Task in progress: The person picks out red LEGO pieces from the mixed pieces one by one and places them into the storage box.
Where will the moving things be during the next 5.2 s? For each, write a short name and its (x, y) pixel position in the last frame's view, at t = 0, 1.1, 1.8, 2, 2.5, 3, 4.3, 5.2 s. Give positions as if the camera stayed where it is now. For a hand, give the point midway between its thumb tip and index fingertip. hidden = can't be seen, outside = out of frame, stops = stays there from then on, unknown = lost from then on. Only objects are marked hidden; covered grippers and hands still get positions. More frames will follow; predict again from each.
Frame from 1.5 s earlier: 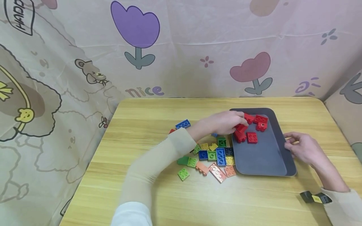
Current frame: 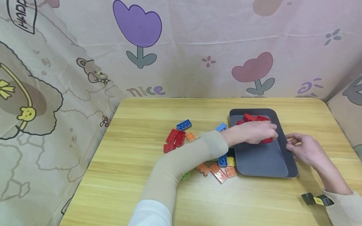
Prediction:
left hand: (267, 144) (272, 147) (272, 146) (271, 144) (263, 140) (246, 138) (191, 134) (184, 143)

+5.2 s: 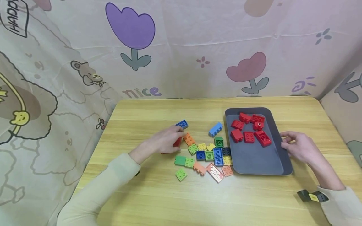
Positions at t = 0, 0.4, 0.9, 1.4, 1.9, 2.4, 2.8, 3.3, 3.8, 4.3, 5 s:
wide red LEGO brick: (178, 142) (177, 142) (177, 143) (178, 142) (179, 138) (188, 132) (198, 132) (213, 136) (225, 140) (233, 147) (243, 150)
left hand: (180, 144) (178, 145) (176, 147) (178, 147) (179, 143) (186, 140) (199, 139) (213, 142) (225, 147) (233, 152) (243, 156)

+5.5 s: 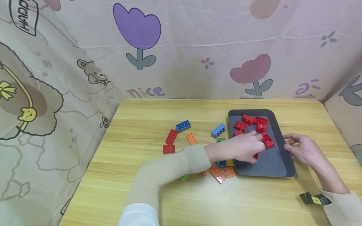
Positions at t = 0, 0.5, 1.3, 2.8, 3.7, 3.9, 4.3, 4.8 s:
wide red LEGO brick: (256, 155) (266, 158) (273, 164) (273, 158) stops
left hand: (257, 160) (267, 163) (275, 168) (264, 163) (229, 141) (223, 138) (207, 131) (184, 122)

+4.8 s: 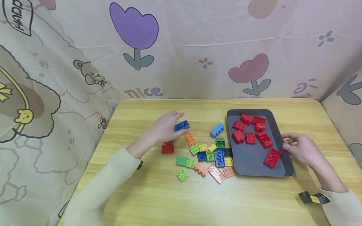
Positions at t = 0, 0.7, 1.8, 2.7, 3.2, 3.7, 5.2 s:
long red LEGO brick: (169, 142) (169, 142) (171, 135) (171, 134) (177, 132) (188, 130) (235, 142)
left hand: (183, 122) (167, 135) (167, 138) (166, 137) (173, 135) (183, 134) (228, 149)

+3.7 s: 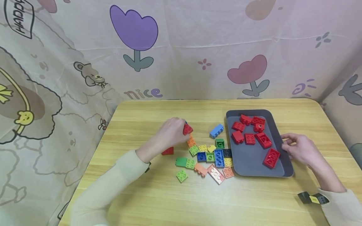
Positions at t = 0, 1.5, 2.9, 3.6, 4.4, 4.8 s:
long red LEGO brick: (187, 129) (235, 141) (257, 154) (261, 154) (262, 154) (264, 155)
left hand: (182, 134) (228, 149) (252, 158) (259, 156) (260, 155) (263, 156)

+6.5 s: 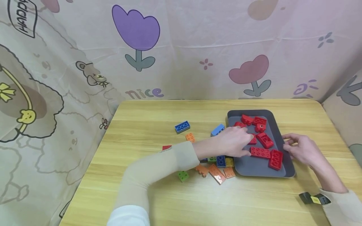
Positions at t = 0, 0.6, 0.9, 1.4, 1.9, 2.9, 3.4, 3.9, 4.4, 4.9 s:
small red LEGO brick: (167, 148) (167, 148) (167, 148) (167, 148) (167, 148) (170, 149) (169, 148) (171, 146) (182, 143) (197, 142)
left hand: (248, 150) (220, 137) (209, 134) (184, 137) (167, 147) (167, 151) (166, 152) (169, 149) (179, 145) (196, 144)

